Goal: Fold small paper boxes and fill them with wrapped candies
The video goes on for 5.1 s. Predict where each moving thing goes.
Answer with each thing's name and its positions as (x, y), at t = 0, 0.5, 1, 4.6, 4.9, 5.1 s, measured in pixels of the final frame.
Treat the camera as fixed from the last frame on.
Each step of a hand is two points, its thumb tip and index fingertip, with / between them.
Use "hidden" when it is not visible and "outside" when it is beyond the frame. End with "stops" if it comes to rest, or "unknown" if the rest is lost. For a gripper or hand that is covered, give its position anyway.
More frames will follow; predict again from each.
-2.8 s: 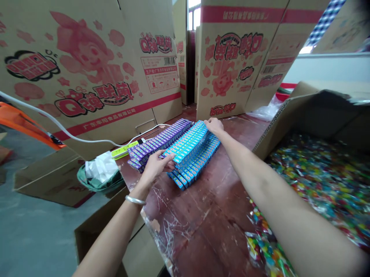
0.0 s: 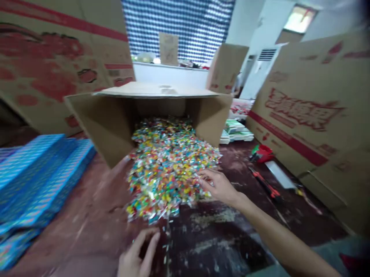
stack of flat green paper boxes: (225, 138) (225, 138) (225, 138) (261, 122) (227, 187) (193, 231)
stack of flat green paper boxes: hidden hidden hidden (263, 128) (232, 192) (211, 232)
right hand: (201, 181)/(197, 177) (234, 135)/(235, 134) (230, 139)/(231, 137) (250, 150)/(271, 133) (228, 213)/(246, 207) (219, 272)/(233, 256)

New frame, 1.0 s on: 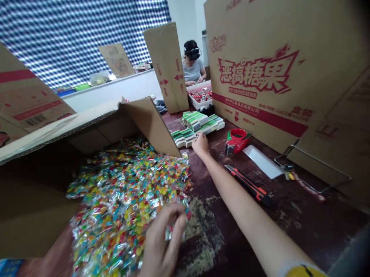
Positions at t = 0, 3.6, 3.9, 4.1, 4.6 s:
stack of flat green paper boxes: (184, 138) (114, 172) outside outside outside
stack of flat green paper boxes: hidden (135, 174) outside outside outside
right hand: (196, 140)/(197, 136) (150, 206)/(107, 213) unknown

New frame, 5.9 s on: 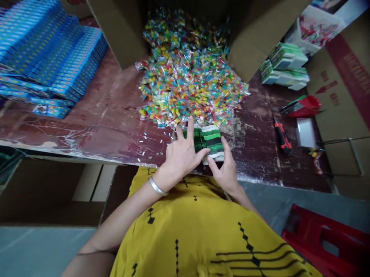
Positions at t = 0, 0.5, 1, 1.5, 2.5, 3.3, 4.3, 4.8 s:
stack of flat green paper boxes: (195, 140) (189, 141) (191, 139) (194, 138) (196, 140) (189, 143) (188, 146) (187, 146)
left hand: (209, 148)/(191, 118) (198, 149)/(189, 119) (196, 148)/(188, 117) (196, 147)/(188, 118) (197, 142)/(192, 121) (194, 144)/(184, 119) (192, 148)/(181, 123) (190, 148)/(180, 125)
right hand: (210, 158)/(223, 138) (215, 156)/(227, 137) (215, 155)/(230, 135) (213, 149)/(227, 124) (212, 141)/(226, 121) (212, 142)/(225, 121) (210, 142)/(225, 122) (207, 144)/(223, 122)

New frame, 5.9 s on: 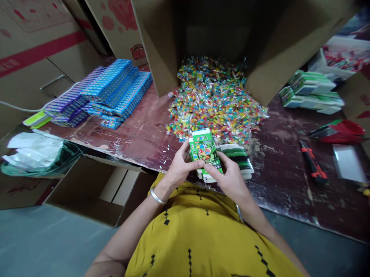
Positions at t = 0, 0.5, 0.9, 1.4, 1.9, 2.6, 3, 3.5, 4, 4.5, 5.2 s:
stack of flat green paper boxes: (205, 154) (205, 153) (198, 154) (197, 158) (191, 169) (195, 170) (195, 156) (197, 162) (199, 163) (202, 163) (205, 167)
left hand: (207, 164)/(200, 142) (202, 161)/(199, 149) (199, 169)/(193, 147) (169, 186)/(189, 144) (197, 168)/(194, 145) (198, 168)/(193, 162) (200, 168)/(186, 147) (196, 157)/(188, 142) (199, 157)/(194, 140) (199, 155)/(192, 137) (209, 161)/(219, 156)
right hand: (204, 165)/(206, 152) (205, 164)/(207, 151) (200, 167)/(200, 147) (211, 162)/(192, 153) (202, 165)/(186, 162) (205, 176)/(200, 164) (203, 171)/(199, 164) (201, 170)/(203, 154) (200, 182)/(209, 153) (203, 181)/(212, 154) (200, 179)/(213, 154)

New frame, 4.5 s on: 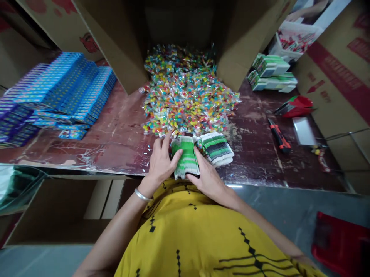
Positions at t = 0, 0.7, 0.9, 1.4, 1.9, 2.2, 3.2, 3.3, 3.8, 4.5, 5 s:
stack of flat green paper boxes: (215, 148) (215, 148) (215, 148) (209, 148) (205, 147) (218, 150) (209, 155) (210, 154) stops
left hand: (181, 150)/(171, 133) (190, 155)/(200, 147) (191, 155)/(199, 150) (190, 156)/(196, 153) (190, 156)/(196, 153) (189, 156)/(196, 153) (190, 157)/(196, 152) (190, 156)/(196, 152) (190, 156)/(196, 149) (180, 147)/(186, 138) (166, 147)/(169, 140)
right hand: (189, 174)/(194, 146) (186, 174)/(195, 146) (191, 172)/(194, 149) (203, 152)/(219, 129) (202, 153)/(208, 129) (224, 153)/(214, 146) (216, 156)/(200, 158) (219, 152)/(204, 147) (214, 154)/(212, 145) (215, 153)/(213, 147) (221, 149)/(215, 148)

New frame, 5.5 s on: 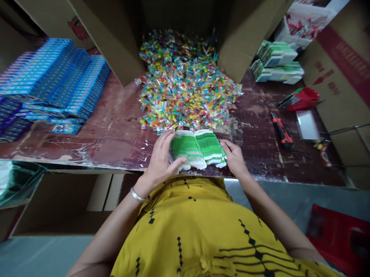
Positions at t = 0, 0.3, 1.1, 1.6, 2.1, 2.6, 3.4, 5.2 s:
stack of flat green paper boxes: (186, 149) (186, 150) (180, 146) (178, 147) (178, 147) (179, 146) (182, 147) (182, 157)
stack of flat green paper boxes: (210, 148) (210, 148) (211, 147) (209, 144) (209, 144) (215, 144) (244, 140) (235, 148)
left hand: (185, 159)/(177, 134) (173, 131)/(177, 129) (201, 180)/(206, 166) (200, 178)/(200, 167) (200, 178)/(199, 167) (200, 177)/(198, 167) (205, 176)/(206, 164) (231, 140)/(230, 129)
right hand: (220, 143)/(214, 141) (227, 142)/(215, 141) (224, 142)/(215, 140) (205, 149)/(218, 127) (204, 151)/(217, 125) (210, 148)/(223, 124) (244, 137)/(224, 135) (232, 147)/(213, 144)

